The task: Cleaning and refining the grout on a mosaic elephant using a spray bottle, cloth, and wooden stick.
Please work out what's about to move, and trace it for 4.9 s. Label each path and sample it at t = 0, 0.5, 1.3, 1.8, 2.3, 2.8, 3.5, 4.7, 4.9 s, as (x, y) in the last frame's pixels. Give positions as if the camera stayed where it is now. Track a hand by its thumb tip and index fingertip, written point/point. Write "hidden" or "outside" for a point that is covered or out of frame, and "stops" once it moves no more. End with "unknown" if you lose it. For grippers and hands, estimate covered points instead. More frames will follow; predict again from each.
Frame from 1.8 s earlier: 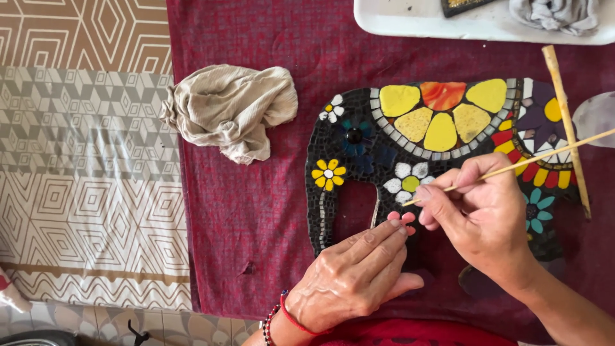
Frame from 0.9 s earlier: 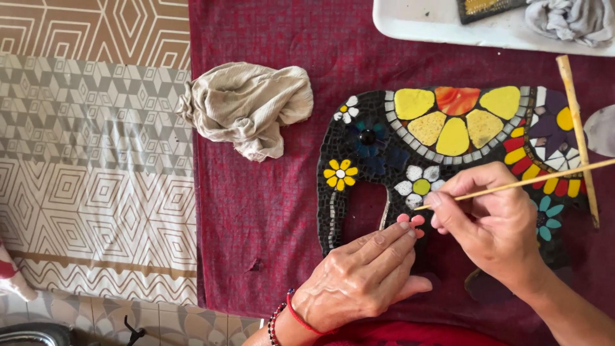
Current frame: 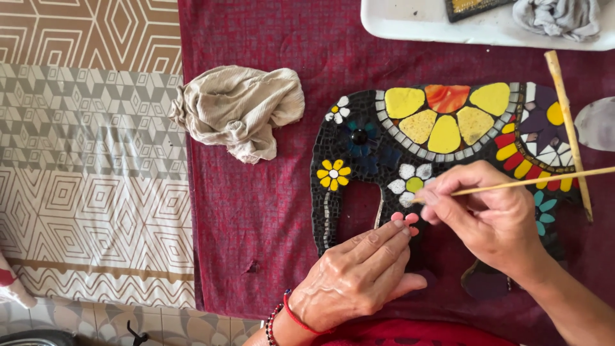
thin wooden skewer: (522, 183) (520, 201) (519, 253) (519, 253) (494, 276) (499, 276) (484, 270) (518, 308) (521, 268)
left hand: (429, 279)/(410, 245) (428, 279)/(411, 241) (428, 277)/(411, 239) (430, 276)/(411, 237) (428, 276)/(412, 237) (429, 278)/(410, 238) (429, 273)/(411, 238) (430, 303)/(435, 261) (423, 303)/(439, 262)
right hand: (433, 198)/(442, 193) (426, 211)/(428, 200) (423, 218)/(440, 219) (428, 211)/(443, 213) (420, 224)/(436, 232) (424, 228)/(434, 229) (411, 218)/(423, 222) (449, 277)/(459, 250) (447, 240)/(465, 185)

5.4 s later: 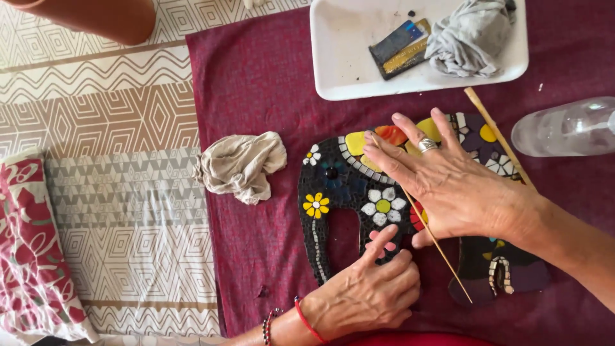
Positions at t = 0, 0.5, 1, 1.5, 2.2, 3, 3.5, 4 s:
thin wooden skewer: (423, 221) (415, 195) (484, 177) (460, 231) (464, 238) (474, 250) (470, 279) (455, 298)
mosaic elephant: (413, 194) (406, 172) (399, 165) stops
left hand: (411, 298)/(408, 277) (404, 268)/(403, 258) (418, 291)/(429, 249) (400, 272)/(393, 238) (394, 288)/(406, 264) (404, 294)/(411, 276) (391, 308)/(397, 290) (371, 305)/(382, 292)
right hand: (418, 249)/(363, 149) (408, 223)/(358, 126) (455, 173)/(422, 135) (393, 208)/(405, 212) (398, 224)/(406, 225) (403, 248)/(419, 249) (400, 262)/(412, 266) (392, 263)/(410, 275)

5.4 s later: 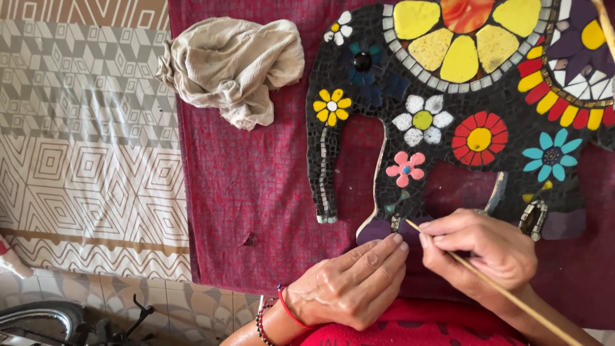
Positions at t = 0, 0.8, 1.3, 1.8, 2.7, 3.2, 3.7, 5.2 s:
thin wooden skewer: (500, 287) (504, 283) (484, 278) (484, 278) (484, 279) (481, 282) (483, 285) (490, 280)
left hand: (394, 280)/(404, 264) (423, 308)/(409, 252) (392, 277)/(392, 260) stops
right hand: (419, 231)/(436, 245) (423, 239)/(438, 242) (403, 230)/(417, 241) (406, 230)/(419, 239) (403, 229)/(415, 239) (401, 234)/(415, 241) (402, 239)/(414, 245) (405, 232)/(422, 242)

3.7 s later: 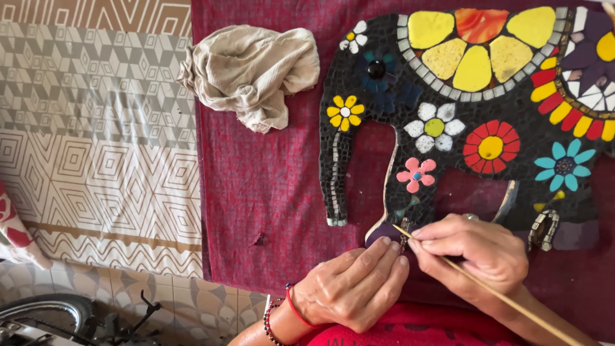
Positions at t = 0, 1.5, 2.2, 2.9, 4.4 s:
thin wooden skewer: (492, 291) (499, 286) (491, 294) (517, 300) (525, 242)
left hand: (399, 278)/(402, 262) (401, 280)/(405, 262) (400, 282)/(405, 262) (404, 294)/(409, 284) (402, 294)/(407, 283)
right hand: (411, 244)/(423, 250) (414, 236)/(431, 247) (411, 244)/(423, 252) (440, 256)/(454, 258) (437, 229)/(474, 198)

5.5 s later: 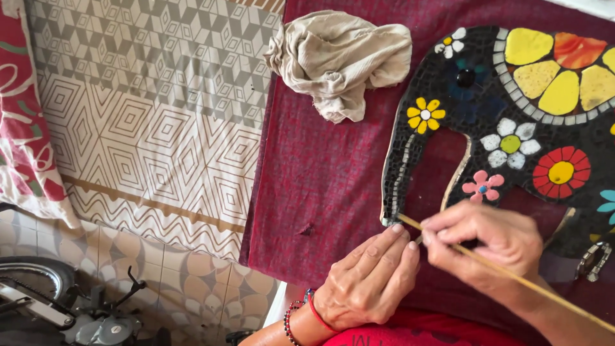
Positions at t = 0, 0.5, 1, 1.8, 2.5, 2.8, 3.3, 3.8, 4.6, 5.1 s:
thin wooden skewer: (509, 275) (512, 265) (515, 273) (517, 265) (516, 263) (514, 272) (519, 252) (520, 253) (513, 267) (515, 266)
left hand: (415, 264)/(416, 247) (417, 261)/(415, 248) (417, 264)/(417, 249) (417, 262)/(416, 250) (416, 261)/(416, 249) (417, 263)/(416, 247) (424, 254)/(425, 231) (440, 269)/(424, 229) (426, 281)/(411, 253) (425, 278)/(412, 252)
right hand: (420, 234)/(440, 245) (432, 226)/(451, 236) (423, 235)/(444, 248) (430, 229)/(446, 237) (435, 228)/(449, 237) (425, 234)/(440, 244) (448, 219)/(461, 226) (444, 220)/(458, 226) (426, 236)/(445, 246) (431, 232)/(449, 241)

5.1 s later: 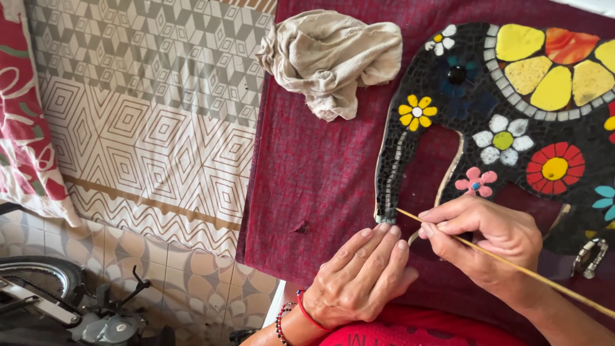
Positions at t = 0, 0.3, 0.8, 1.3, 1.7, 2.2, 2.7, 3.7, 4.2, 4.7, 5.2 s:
thin wooden skewer: (506, 261) (506, 264) (506, 259) (507, 260) (508, 260) (508, 261) (510, 261) (507, 269) (507, 259) (496, 254) (500, 269)
left hand: (417, 274)/(404, 248) (416, 274)/(404, 249) (413, 270)/(404, 247) (412, 270)/(403, 249) (411, 269)/(405, 248) (411, 267)/(404, 249) (411, 267)/(405, 248) (410, 270)/(406, 247) (410, 266)/(406, 248) stops
right hand: (424, 228)/(441, 237) (420, 229)/(438, 238) (426, 222)/(440, 228) (431, 222)/(444, 231) (430, 223)/(445, 233) (428, 224)/(443, 232) (431, 224)/(449, 236) (420, 236)/(435, 246) (425, 227)/(445, 239) (411, 221)/(426, 231) (410, 238)/(425, 246)

